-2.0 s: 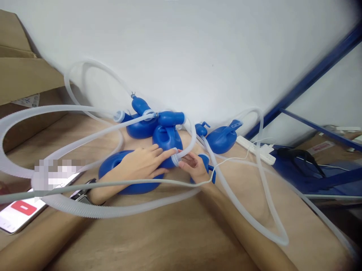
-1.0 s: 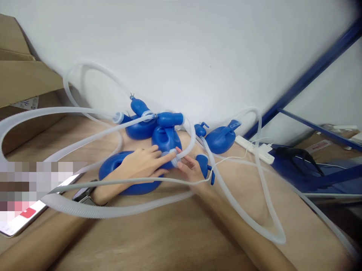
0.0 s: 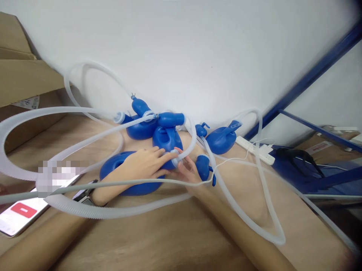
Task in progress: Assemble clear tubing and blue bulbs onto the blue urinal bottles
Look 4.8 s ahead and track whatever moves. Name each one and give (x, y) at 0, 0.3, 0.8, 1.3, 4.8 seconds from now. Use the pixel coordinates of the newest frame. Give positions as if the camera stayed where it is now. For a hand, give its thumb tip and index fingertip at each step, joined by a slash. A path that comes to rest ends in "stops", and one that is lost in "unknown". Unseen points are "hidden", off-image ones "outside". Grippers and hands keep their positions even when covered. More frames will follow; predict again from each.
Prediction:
large blue urinal bottle: (129, 174) (129, 175) (129, 171) (122, 165) (88, 204)
blue bulb with handle and clear lid: (203, 167) (203, 167) (203, 167) (202, 180) hidden
clear corrugated tube with cap: (236, 205) (237, 206) (245, 197) (245, 197) hidden
left hand: (168, 170)/(174, 153) (167, 169)/(177, 151) (163, 163)/(169, 146) (155, 155)/(158, 140) unknown
right hand: (177, 162)/(174, 149) (176, 161)/(174, 149) (183, 159)/(182, 148) (195, 192)/(187, 170) unknown

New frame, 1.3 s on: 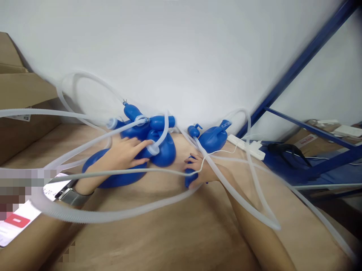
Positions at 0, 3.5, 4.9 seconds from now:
large blue urinal bottle: (113, 169) (80, 204) (80, 204)
blue bulb with handle and clear lid: (191, 178) hidden (218, 255)

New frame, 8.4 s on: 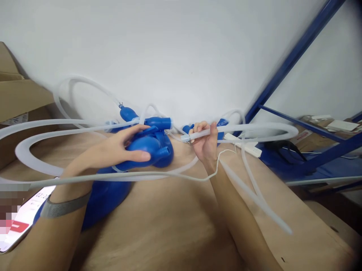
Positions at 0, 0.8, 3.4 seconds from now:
blue bulb with handle and clear lid: (146, 161) (148, 135) hidden
clear corrugated tube with cap: (238, 128) (235, 138) (244, 157)
right hand: (217, 116)/(200, 134) (193, 121)/(183, 135) (192, 124)/(179, 127)

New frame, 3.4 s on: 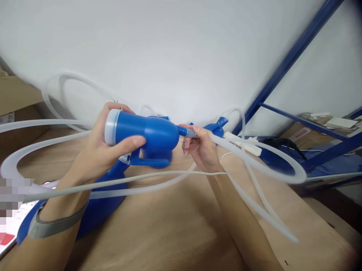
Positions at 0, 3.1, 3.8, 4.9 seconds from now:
blue bulb with handle and clear lid: hidden (134, 136) (141, 139) (119, 135)
clear corrugated tube with cap: (249, 160) (259, 171) (262, 161) (266, 160)
right hand: (191, 123)/(177, 127) (194, 127)/(193, 151) (186, 139)/(186, 144) (178, 138)/(169, 144)

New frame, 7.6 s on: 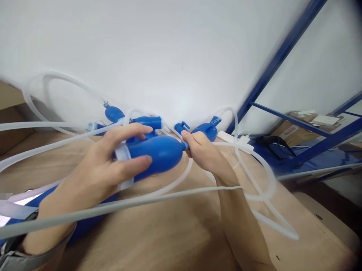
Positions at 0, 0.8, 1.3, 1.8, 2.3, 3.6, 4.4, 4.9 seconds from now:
blue bulb with handle and clear lid: (153, 157) (144, 151) (136, 159) (116, 123) (118, 122) (129, 129) (138, 133) (138, 135)
clear corrugated tube with cap: (262, 162) (264, 167) (271, 168) (254, 198) (237, 196) (240, 193) (237, 193) (240, 192)
left hand: (145, 164)/(148, 162) (154, 146)/(134, 137) (146, 180)/(126, 149) (123, 120)/(104, 111) (119, 113)/(103, 112) (130, 126)/(120, 118) (139, 130)/(127, 123) (140, 134)/(127, 125)
right hand: (180, 130)/(187, 150) (187, 128)/(192, 155) (187, 130)/(200, 159) (174, 126)/(178, 117) (165, 128)/(160, 123) (165, 126)/(160, 130) (166, 129)/(164, 140) (164, 131)/(165, 143)

